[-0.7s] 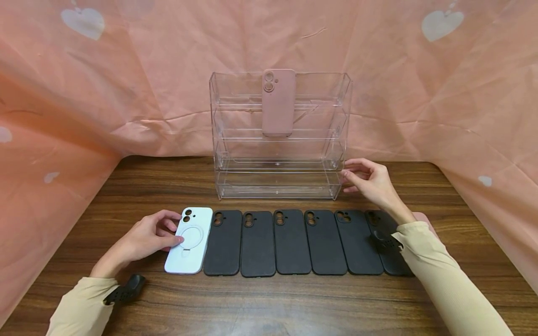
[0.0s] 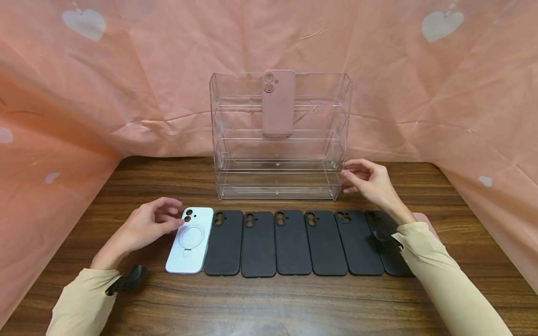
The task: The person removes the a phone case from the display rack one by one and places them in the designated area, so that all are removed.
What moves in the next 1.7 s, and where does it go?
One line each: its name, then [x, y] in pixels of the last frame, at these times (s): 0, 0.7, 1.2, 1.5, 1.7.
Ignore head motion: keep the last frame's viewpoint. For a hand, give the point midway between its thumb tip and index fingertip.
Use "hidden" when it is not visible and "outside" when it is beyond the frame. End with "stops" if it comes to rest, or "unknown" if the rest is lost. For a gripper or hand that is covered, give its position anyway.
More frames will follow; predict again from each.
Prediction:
left hand: [188, 214] [224, 169] [243, 150] [254, 137] [260, 131]

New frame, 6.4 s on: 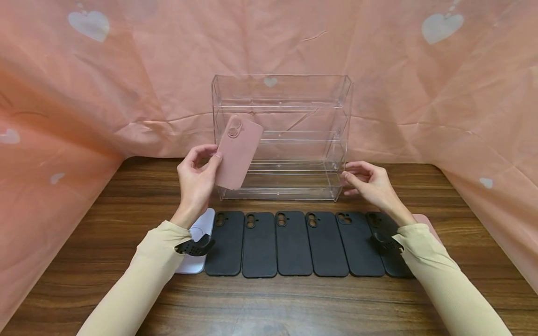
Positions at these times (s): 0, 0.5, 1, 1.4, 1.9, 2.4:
pink phone case: [236, 152] [216, 168] [186, 182] [171, 194] [157, 210] [154, 224]
left hand: [225, 150] [206, 166] [175, 181] [163, 192] [149, 203] [151, 215]

